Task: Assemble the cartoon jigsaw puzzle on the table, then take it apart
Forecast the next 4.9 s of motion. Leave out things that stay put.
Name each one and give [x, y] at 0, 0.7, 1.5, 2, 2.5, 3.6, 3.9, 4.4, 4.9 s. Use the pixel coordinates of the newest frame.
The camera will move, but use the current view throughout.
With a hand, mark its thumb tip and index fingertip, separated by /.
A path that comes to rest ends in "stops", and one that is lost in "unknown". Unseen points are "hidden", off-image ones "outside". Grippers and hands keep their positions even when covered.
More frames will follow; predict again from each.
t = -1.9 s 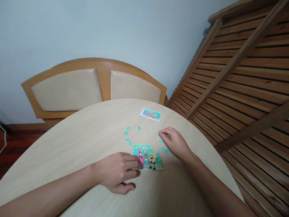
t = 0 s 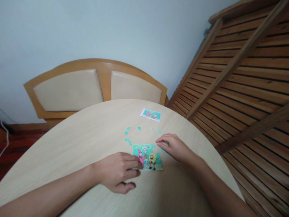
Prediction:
partly assembled cartoon jigsaw puzzle: [147, 158] [147, 155] [147, 155] [147, 155] [147, 155] [157, 167] [152, 159] stops
small turquoise jigsaw piece: [162, 149] [162, 148] [159, 146] [157, 144] [157, 142] [148, 147] hidden hidden hidden
left hand: [136, 186]/[140, 180] [136, 184]/[143, 176] [136, 184]/[143, 177] [136, 184]/[144, 177] [135, 185]/[143, 177] [143, 207]/[154, 189] [143, 189]/[151, 176] [142, 185]/[149, 175] [143, 185]/[149, 175]
right hand: [157, 144]/[155, 144] [164, 148]/[162, 147] [162, 147]/[158, 146] [158, 145]/[156, 145] [157, 143]/[156, 143] [150, 147]/[145, 146] [155, 143]/[151, 142] [163, 145]/[158, 144] [162, 147]/[161, 149]

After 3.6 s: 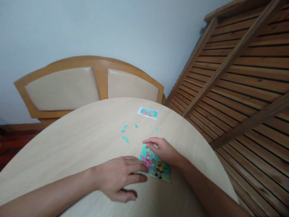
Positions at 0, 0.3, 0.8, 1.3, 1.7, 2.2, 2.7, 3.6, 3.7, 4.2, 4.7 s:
partly assembled cartoon jigsaw puzzle: [154, 163] [149, 155] [148, 155] [148, 154] [148, 154] [148, 154] [148, 154] [148, 154] [148, 154] [146, 152] [144, 148]
small turquoise jigsaw piece: [156, 129] [156, 129] [156, 129] [156, 129] [156, 129] [156, 129] [156, 129] [156, 129] [156, 129] [156, 129] [156, 136]
left hand: [140, 201]/[150, 184] [140, 184]/[147, 172] [139, 181]/[146, 171] [139, 181]/[146, 171] [139, 181]/[145, 171] [139, 180]/[145, 171] [140, 180]/[146, 171] [139, 180]/[145, 171] [139, 180]/[145, 171] [139, 178]/[144, 169] [139, 174]/[143, 165]
right hand: [146, 144]/[142, 144] [152, 140]/[147, 139] [159, 142]/[155, 141] [159, 144]/[157, 146] [159, 143]/[158, 146] [158, 145]/[156, 143] [157, 147]/[157, 145] [165, 140]/[165, 140] [166, 141]/[164, 139] [164, 139]/[161, 135] [158, 138]/[154, 137]

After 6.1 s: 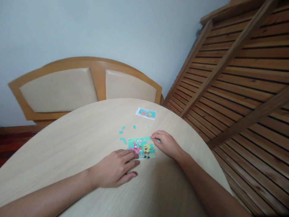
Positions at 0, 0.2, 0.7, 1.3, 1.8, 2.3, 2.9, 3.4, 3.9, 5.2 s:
small turquoise jigsaw piece: [151, 138] [154, 136] [160, 141] [159, 140] [157, 142] [155, 144] [153, 146] [165, 145] stops
right hand: [152, 139]/[150, 140] [157, 137]/[154, 137] [160, 140]/[161, 140] [159, 142]/[157, 139] [157, 145]/[156, 142] [156, 146]/[154, 144] [155, 147]/[153, 146] [166, 141]/[165, 142] [167, 146]/[165, 144] [166, 152]/[161, 151]

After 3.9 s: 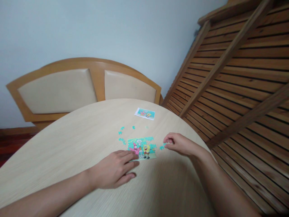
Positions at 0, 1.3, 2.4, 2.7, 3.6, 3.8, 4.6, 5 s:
small turquoise jigsaw piece: [162, 148] [161, 151] [154, 138] [154, 138] [152, 140] [152, 140] hidden hidden
right hand: [166, 146]/[164, 144] [166, 152]/[160, 151] [154, 140]/[153, 139] [154, 140]/[153, 140] [154, 143]/[151, 141] [154, 142]/[152, 141] [167, 142]/[168, 142] [166, 148]/[165, 145]

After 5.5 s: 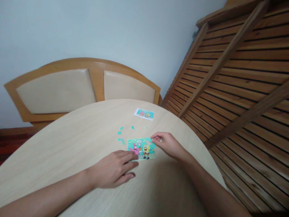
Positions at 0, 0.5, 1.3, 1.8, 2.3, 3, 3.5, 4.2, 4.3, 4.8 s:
partly assembled cartoon jigsaw puzzle: [141, 149] [141, 149] [143, 151] [141, 148] [139, 143] stops
pale green jigsaw piece: [146, 127] [146, 127] [146, 127] [148, 128] [159, 149] [155, 148] stops
left hand: [134, 177]/[140, 167] [134, 176]/[141, 167] [135, 179]/[141, 170] [135, 175]/[140, 165] [134, 169]/[138, 159] [133, 171]/[139, 160] [133, 171]/[139, 160] [133, 171]/[140, 160] [133, 171]/[140, 160] [132, 164]/[137, 156]
right hand: [152, 140]/[150, 140] [151, 142]/[150, 142] [149, 137]/[147, 132] [149, 132]/[147, 129] [163, 148]/[158, 151] [158, 151]/[155, 150] stops

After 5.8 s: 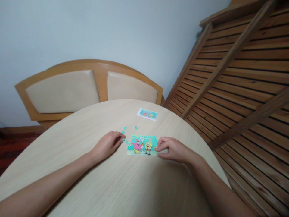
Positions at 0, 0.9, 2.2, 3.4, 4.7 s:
partly assembled cartoon jigsaw puzzle: [143, 145] [144, 145] [146, 150] [145, 149] [149, 155]
small turquoise jigsaw piece: [123, 133] [123, 133] [123, 133] [123, 136] [134, 146]
left hand: [123, 140]/[125, 140] [137, 167]/[144, 154] [134, 178]/[145, 166] [122, 137]/[124, 136] [133, 148]/[135, 147]
right hand: [159, 155]/[156, 154] [149, 139]/[147, 140] [152, 143]/[150, 142] [152, 151]/[150, 143] [155, 158]/[153, 149]

